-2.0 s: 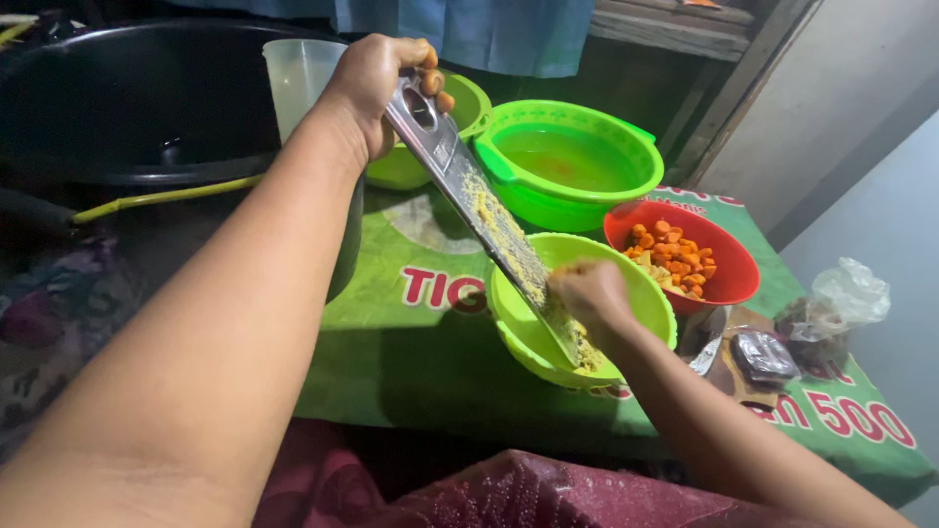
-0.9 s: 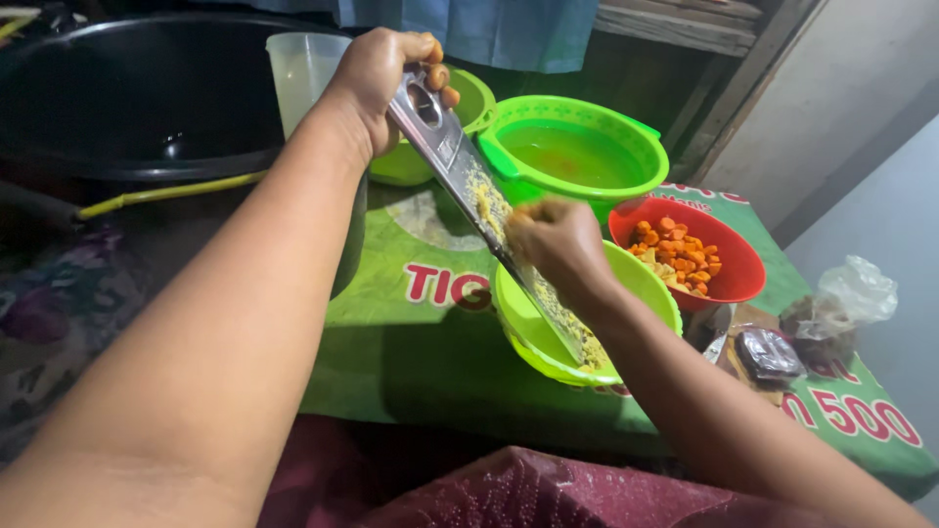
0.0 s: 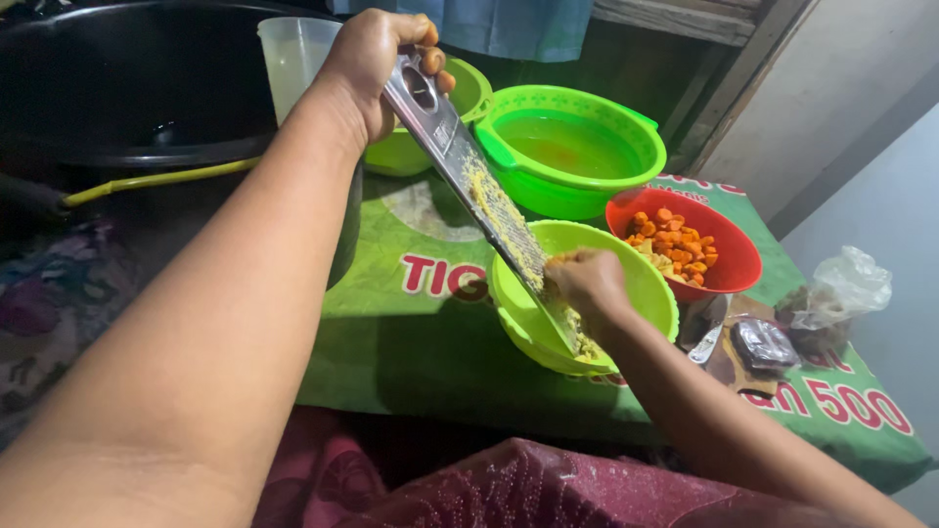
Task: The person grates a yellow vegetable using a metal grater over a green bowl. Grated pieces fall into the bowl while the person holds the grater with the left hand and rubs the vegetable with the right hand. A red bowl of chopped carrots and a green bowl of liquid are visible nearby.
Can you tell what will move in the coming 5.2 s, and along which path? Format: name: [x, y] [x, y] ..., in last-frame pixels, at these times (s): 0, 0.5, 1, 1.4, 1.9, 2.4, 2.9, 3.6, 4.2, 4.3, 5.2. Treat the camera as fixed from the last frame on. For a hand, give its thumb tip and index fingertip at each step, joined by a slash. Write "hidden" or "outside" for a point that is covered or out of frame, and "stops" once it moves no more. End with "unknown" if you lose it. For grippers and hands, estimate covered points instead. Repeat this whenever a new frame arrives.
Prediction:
yellow ginger piece: [550, 274] [549, 272] [499, 206] [512, 222] [555, 267] [534, 236] [508, 204] [534, 228] [546, 246] [560, 267] [500, 185]
right hand: [545, 267]/[544, 271] [543, 263]/[544, 268] [504, 205]/[502, 208] [514, 220]/[513, 226] [549, 260]/[553, 262] [535, 237]/[532, 223] [517, 207]/[513, 206] [533, 231]/[532, 234] [542, 242]/[541, 243] [551, 261]/[552, 258] [501, 191]/[499, 188]

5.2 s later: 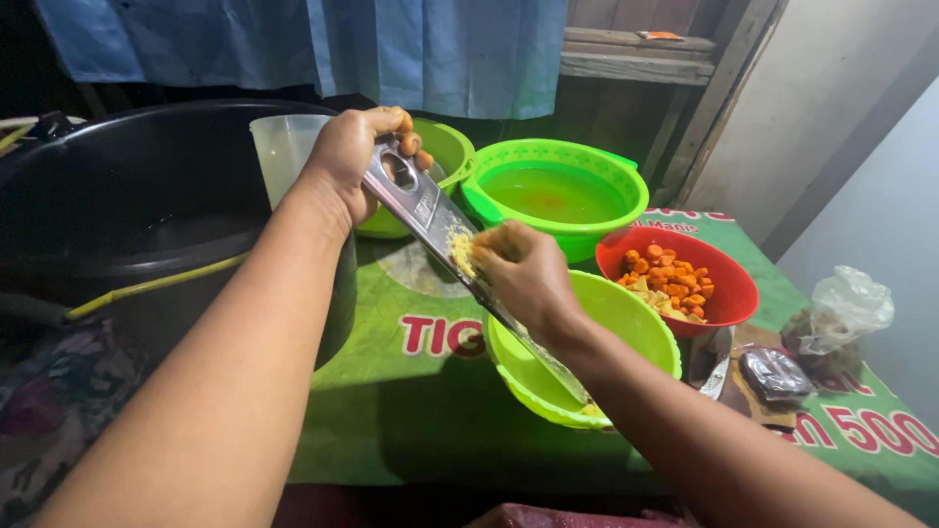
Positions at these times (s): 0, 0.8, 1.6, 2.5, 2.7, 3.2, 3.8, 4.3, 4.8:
flat metal grater: [468, 261] [474, 265] [470, 267] [467, 261] [441, 236] [474, 266] stops
yellow ginger piece: [478, 251] [541, 312] [539, 322] [477, 247] [452, 241] [524, 274] [575, 324] [560, 324] [511, 283]
right hand: [479, 256]/[478, 254] [539, 313]/[538, 309] [535, 310]/[536, 316] [480, 242]/[479, 222] [455, 239]/[447, 231] [525, 278]/[521, 269] [580, 326]/[576, 311] [556, 334]/[559, 318] [526, 293]/[517, 283]

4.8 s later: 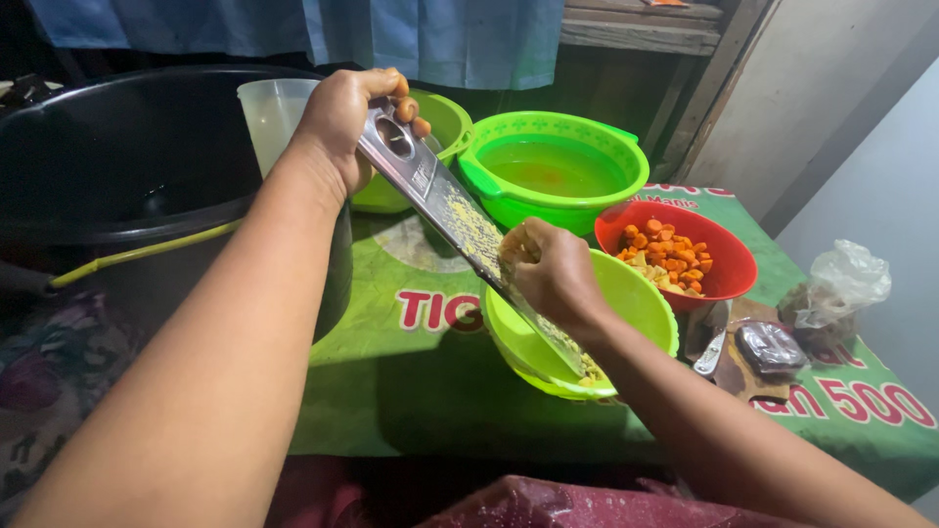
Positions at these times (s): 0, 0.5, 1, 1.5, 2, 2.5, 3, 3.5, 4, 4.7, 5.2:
yellow ginger piece: [508, 255] [492, 250] [492, 247] [530, 289] [510, 263] [512, 269] [510, 272] [510, 275] [514, 279] [527, 290] [538, 297]
right hand: [523, 265]/[514, 255] [509, 261]/[496, 250] [513, 262]/[496, 250] [544, 279]/[533, 278] [514, 264]/[510, 259] [520, 267]/[521, 270] [516, 267]/[511, 263] [517, 270]/[510, 267] [522, 280]/[520, 279] [526, 283]/[524, 283] [547, 300]/[538, 292]

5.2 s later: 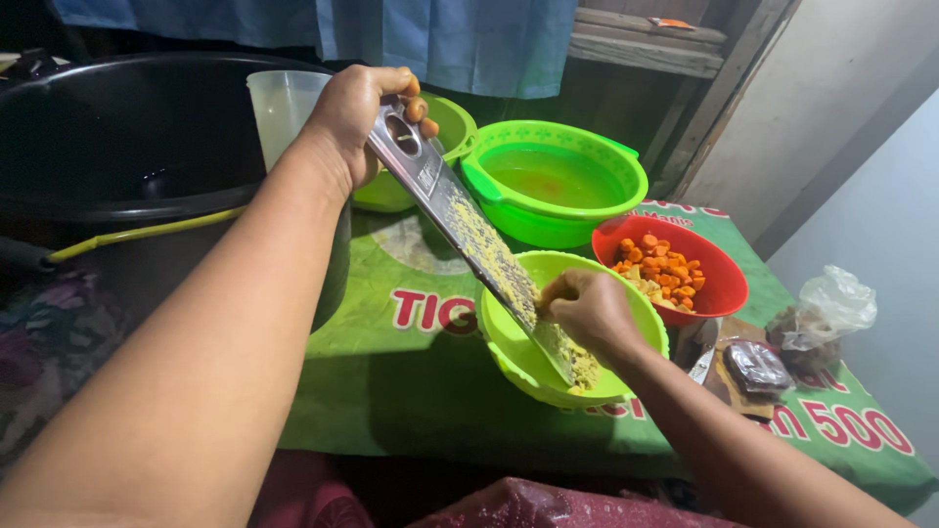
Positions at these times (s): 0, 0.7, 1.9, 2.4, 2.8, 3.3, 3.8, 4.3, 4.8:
yellow ginger piece: [541, 304] [535, 301] [532, 284] [511, 270] [528, 276] [514, 278] [519, 278] [529, 288] [538, 295]
right hand: [551, 307]/[542, 299] [542, 298]/[535, 294] [537, 299]/[528, 280] [526, 291]/[517, 273] [532, 276]/[525, 275] [528, 279]/[522, 273] [526, 282]/[521, 275] [534, 291]/[530, 281] [537, 280]/[532, 285]

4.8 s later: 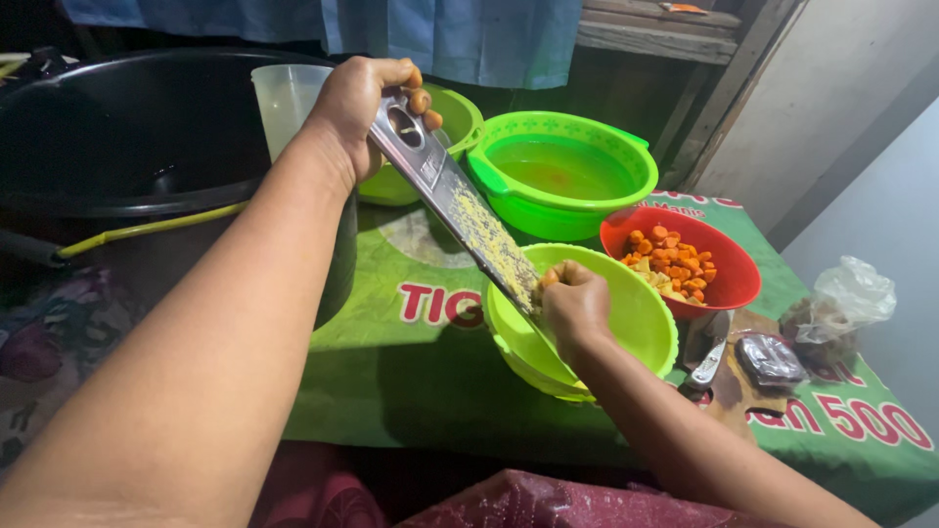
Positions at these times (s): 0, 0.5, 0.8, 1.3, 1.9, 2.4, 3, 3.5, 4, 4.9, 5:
yellow ginger piece: hidden hidden hidden hidden hidden hidden hidden hidden hidden [650, 272] [659, 252]
right hand: [541, 273]/[535, 279] [543, 272]/[539, 282] [548, 281]/[540, 277] [544, 286]/[540, 271] [552, 296]/[540, 284] [550, 293]/[542, 285] [586, 283]/[564, 272] [656, 276]/[678, 280] [649, 291]/[670, 286] [648, 277]/[650, 273] [651, 246]/[659, 245]

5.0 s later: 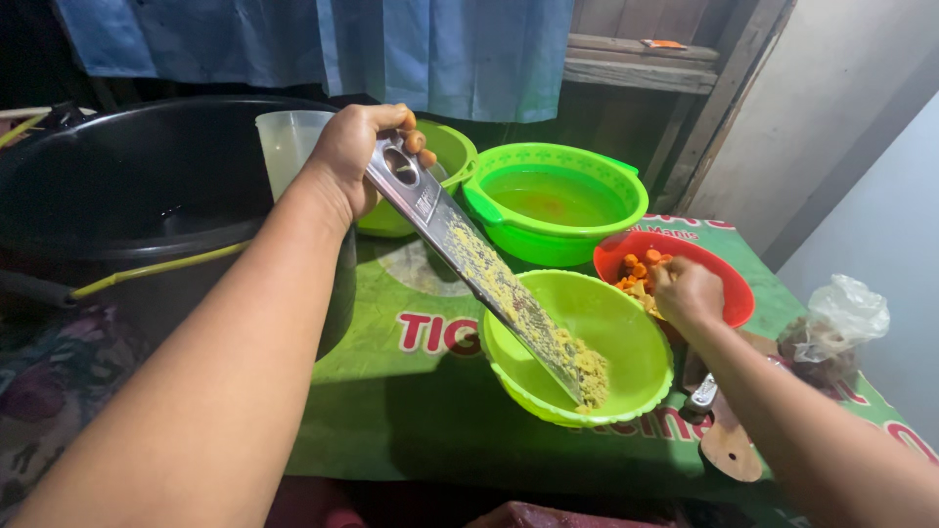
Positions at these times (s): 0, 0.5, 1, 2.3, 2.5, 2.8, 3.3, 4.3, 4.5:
yellow ginger piece: [653, 274] [521, 302] [513, 292] [491, 281] [561, 335] [529, 272] [531, 306] [537, 317] [487, 274]
right hand: [645, 269]/[653, 268] [527, 304]/[526, 291] [514, 294]/[517, 292] [492, 296]/[498, 300] [551, 338]/[552, 335] [535, 277]/[535, 268] [530, 307]/[527, 299] [537, 314]/[536, 313] [497, 281]/[493, 268]

